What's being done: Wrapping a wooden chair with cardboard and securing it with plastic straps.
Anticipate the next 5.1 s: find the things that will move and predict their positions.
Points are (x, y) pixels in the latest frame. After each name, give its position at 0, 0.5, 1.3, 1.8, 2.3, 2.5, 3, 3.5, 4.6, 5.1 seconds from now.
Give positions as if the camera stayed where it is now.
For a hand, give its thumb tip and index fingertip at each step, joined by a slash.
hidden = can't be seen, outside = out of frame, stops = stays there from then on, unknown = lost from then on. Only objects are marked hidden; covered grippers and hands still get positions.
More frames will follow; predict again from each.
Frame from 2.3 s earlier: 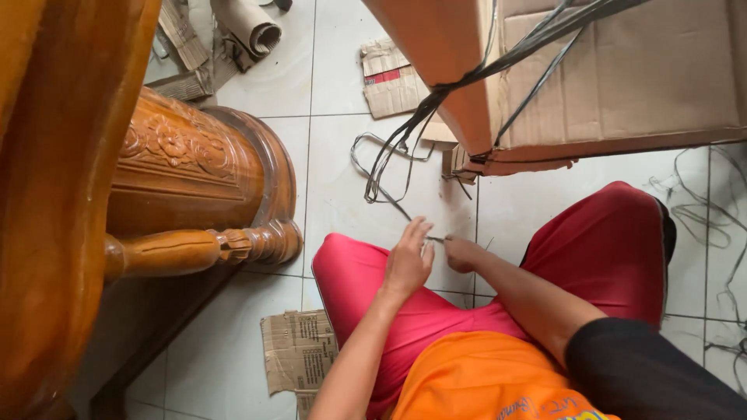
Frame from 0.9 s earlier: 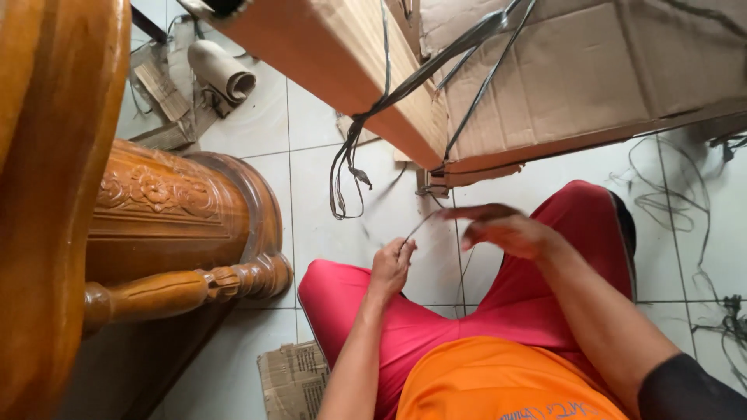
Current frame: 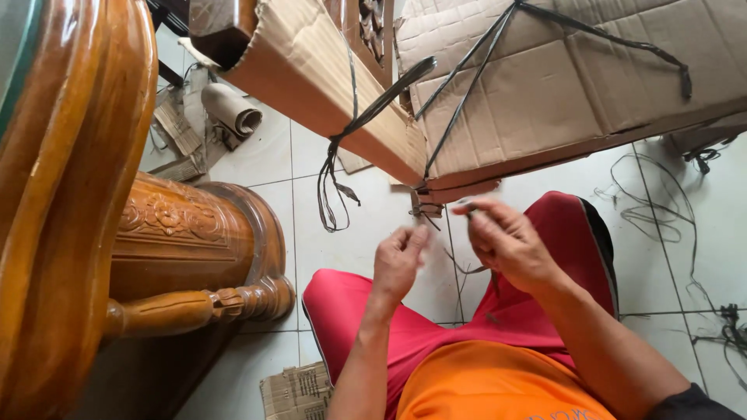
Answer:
black plastic strap: (449, 251) (456, 224) (467, 119) (413, 110) (425, 123) (428, 127) (431, 159) (417, 216) (412, 226) (408, 206)
left hand: (427, 227)/(432, 240) (454, 226)/(452, 212) (354, 161)/(362, 157) (341, 97)/(349, 89) (323, 130)/(332, 147) (301, 156)/(333, 174) (371, 228)/(388, 246) (420, 208)/(442, 229) (407, 196)/(410, 221) (409, 196)/(420, 204)
right hand: (478, 217)/(459, 206) (461, 237)/(440, 220) (494, 135)/(481, 140) (421, 111)/(419, 115) (444, 106)/(444, 131) (446, 132)/(445, 141) (449, 193)/(444, 198) (443, 251)/(436, 256) (428, 252)/(429, 258) (431, 206)/(396, 187)

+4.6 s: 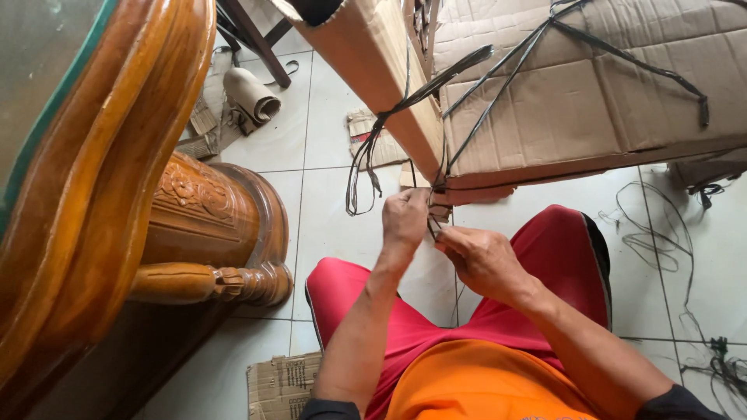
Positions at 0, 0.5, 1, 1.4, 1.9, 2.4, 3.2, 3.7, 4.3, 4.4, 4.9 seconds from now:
black plastic strap: (431, 219) (433, 197) (431, 190) (433, 190) (433, 181) (470, 208) (445, 163) (442, 167) (445, 162) (443, 164) (432, 184)
left hand: (427, 191)/(427, 215) (433, 189)/(443, 198) (419, 193)/(430, 197) (430, 191)/(440, 205) (432, 192)/(443, 207) (434, 194)/(447, 205) (407, 180)/(401, 182) (412, 189)/(416, 191) (410, 187)/(414, 192) (409, 186)/(412, 187) (417, 197)/(428, 189)
right hand: (445, 245)/(445, 251) (456, 199)/(426, 176) (451, 208)/(439, 171) (440, 198)/(441, 199) (451, 201)/(444, 190) (526, 194)/(528, 159) (497, 135)/(485, 152) (504, 169)/(491, 177) (472, 173)/(448, 176) (475, 166)/(453, 171) (453, 216)/(429, 180)

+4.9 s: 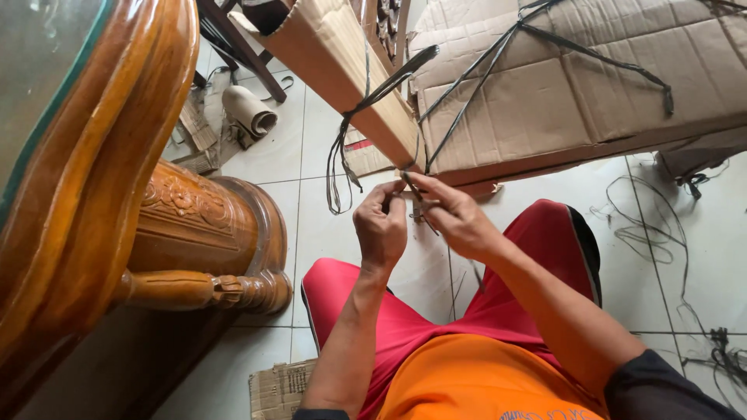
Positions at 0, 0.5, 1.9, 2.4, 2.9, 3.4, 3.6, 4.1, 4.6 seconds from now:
black plastic strap: (409, 180) (403, 176) (405, 185) (407, 187) (416, 187) (415, 186) (421, 179) (423, 172) (427, 188)
left hand: (395, 192)/(405, 184) (404, 192)/(411, 195) (405, 201)/(393, 192) (407, 202)/(401, 195) (411, 206)/(409, 199) (409, 204)/(403, 199) (399, 197)/(399, 199) (372, 209)/(374, 207) (349, 268)/(338, 257)
right hand: (431, 209)/(406, 176) (423, 213)/(399, 177) (408, 193)/(404, 186) (417, 190)/(412, 186) (426, 195)/(420, 189) (419, 196)/(417, 196) (447, 154)/(444, 165) (459, 140)/(455, 136) (524, 223)/(529, 205)

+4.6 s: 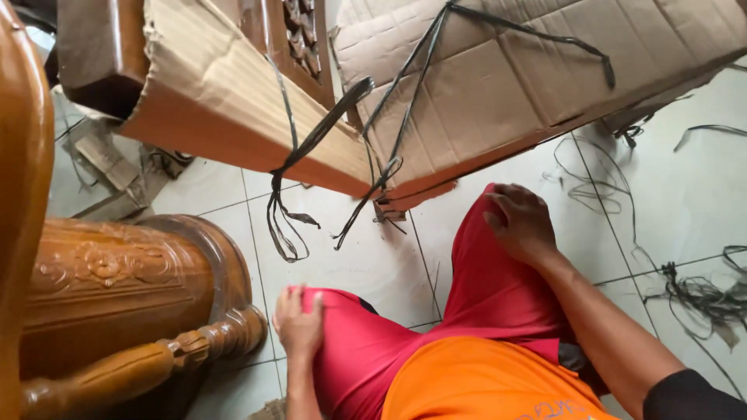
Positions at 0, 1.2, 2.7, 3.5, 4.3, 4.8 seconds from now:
folded cardboard strip: (355, 186) (355, 186) (355, 186) (458, 209) (466, 259) (612, 218)
printed cardboard scrap: (268, 411) outside (261, 395) (261, 395) (261, 395) hidden
left hand: (319, 296)/(304, 286) (330, 399)/(322, 382) (285, 313)/(283, 308) (302, 279)/(300, 276) (470, 259)/(452, 262) (570, 253)/(546, 232)
right hand: (488, 216)/(489, 196) (478, 203)/(476, 196) (421, 186)/(420, 173) (472, 184)/(472, 170) (468, 301)/(472, 287) (630, 209)/(617, 208)

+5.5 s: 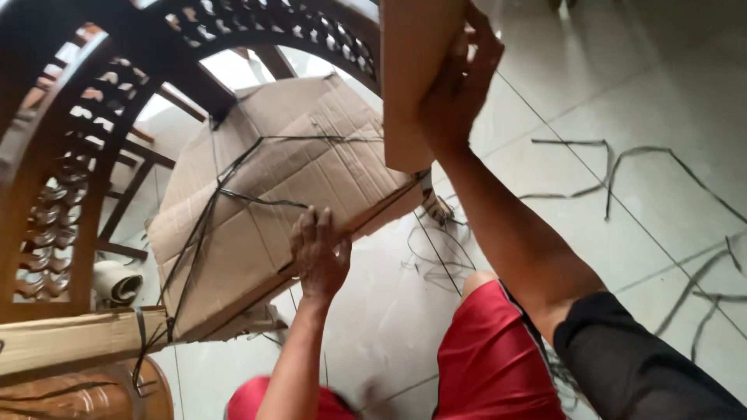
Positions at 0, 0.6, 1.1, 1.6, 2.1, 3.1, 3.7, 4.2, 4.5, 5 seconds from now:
folded cardboard strip: (414, 76) (417, 53) (418, 51) (398, 27) (376, 74) (377, 70) (424, 25) (418, 29) (427, 21) (427, 25)
black plastic strap: (607, 175) (607, 175) (607, 175) (607, 175) (607, 175) (538, 116) (460, 71) (353, 9) (367, 14) (393, 43)
left hand: (345, 236)/(328, 211) (348, 234)/(326, 210) (351, 213)/(338, 190) (440, 69)/(386, 32) (426, 73)/(407, 45) (428, 67)/(363, 84) (433, 53)/(389, 38) (371, 64)/(356, 44) (359, 13)/(339, 11) (374, 67)/(369, 51)
right hand: (469, 36)/(465, 10) (385, 67)/(434, 40) (386, 65)/(422, 57) (422, 81)/(429, 64) (453, 125)/(442, 107) (565, 108)/(568, 106) (434, 2)/(420, 18) (404, 12)/outside (402, 16)/outside (404, 20)/(429, 2)

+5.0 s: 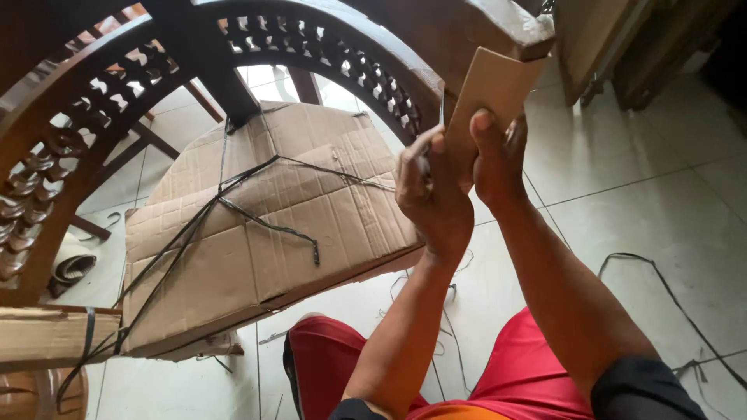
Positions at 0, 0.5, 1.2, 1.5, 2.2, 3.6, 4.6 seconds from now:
folded cardboard strip: (488, 111) (494, 126) (482, 133) stops
black plastic strap: (442, 111) (457, 148) (493, 189) (489, 177) (514, 196) (481, 205) (489, 191)
left hand: (438, 142)/(437, 126) (475, 178)/(484, 176) (501, 207)/(510, 201) (513, 194)/(522, 197) (513, 205)/(508, 190) (479, 189)/(486, 213) (503, 207)/(503, 207)
right hand: (472, 104)/(493, 89) (468, 138)/(496, 171) (541, 188)/(545, 177) (511, 218)/(525, 206) (562, 202)/(535, 209) (498, 223)/(492, 243) (487, 195)/(489, 191)

